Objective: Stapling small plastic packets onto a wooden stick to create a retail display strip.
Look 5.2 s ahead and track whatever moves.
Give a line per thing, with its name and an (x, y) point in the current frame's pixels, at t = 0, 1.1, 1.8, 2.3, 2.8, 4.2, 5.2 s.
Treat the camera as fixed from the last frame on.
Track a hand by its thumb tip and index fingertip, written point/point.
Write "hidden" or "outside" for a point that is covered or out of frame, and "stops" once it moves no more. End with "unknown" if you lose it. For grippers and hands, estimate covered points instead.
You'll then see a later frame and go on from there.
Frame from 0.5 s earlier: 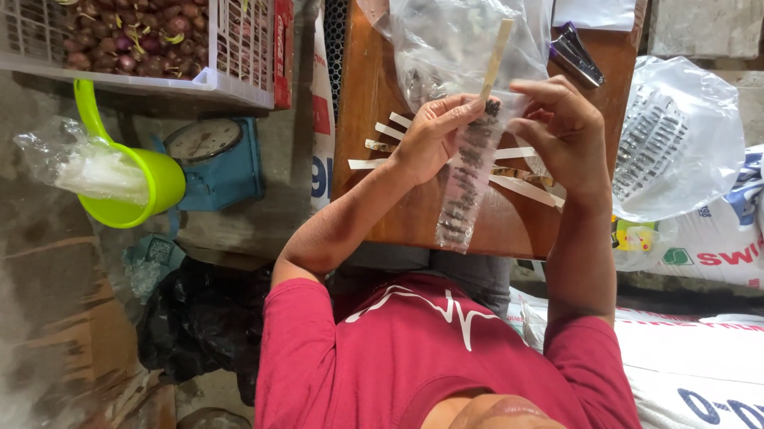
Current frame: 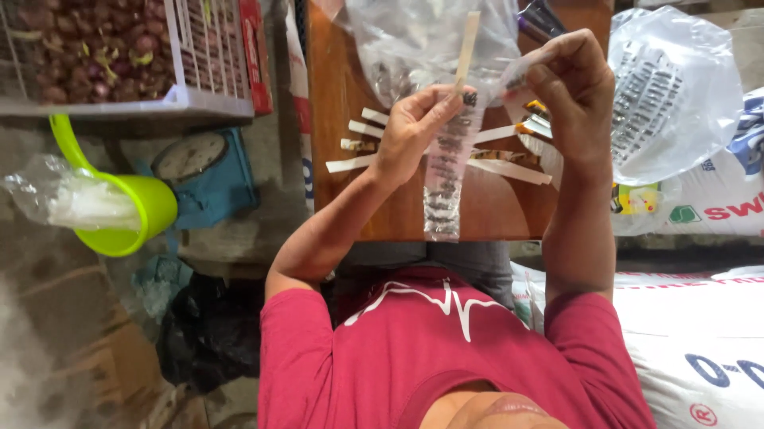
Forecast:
wooden stick with strip of plastic packets: (450, 149) (447, 184) (445, 184) (449, 165) (456, 166) (465, 169) (460, 172)
small clear packet with dark contents: (507, 81) (503, 95) (512, 93) (529, 66) (503, 104) (495, 107) (487, 113)
left hand: (455, 105)/(469, 95) (478, 127)/(481, 106) (478, 127)/(482, 109) (464, 108)/(470, 101) (475, 126)/(476, 96) (462, 114)/(484, 103) (478, 119)/(481, 108)
right hand: (528, 68)/(543, 65) (513, 94)/(515, 88) (527, 91)/(533, 92) (543, 62)/(543, 63) (503, 88)/(509, 87) (492, 90)/(497, 91) (498, 85)/(496, 88)

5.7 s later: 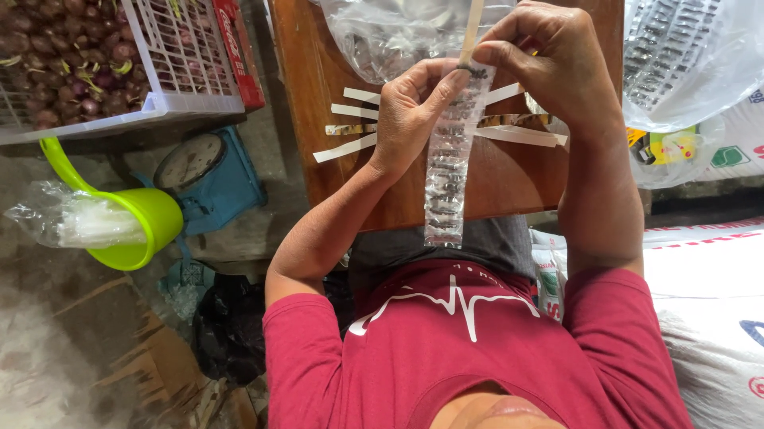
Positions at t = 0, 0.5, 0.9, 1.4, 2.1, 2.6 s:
right hand: (473, 49)/(485, 55) (473, 51)/(477, 60) (473, 51)/(481, 60) (475, 47)/(478, 43) (464, 46)/(480, 56) (551, 20)/(552, 39)

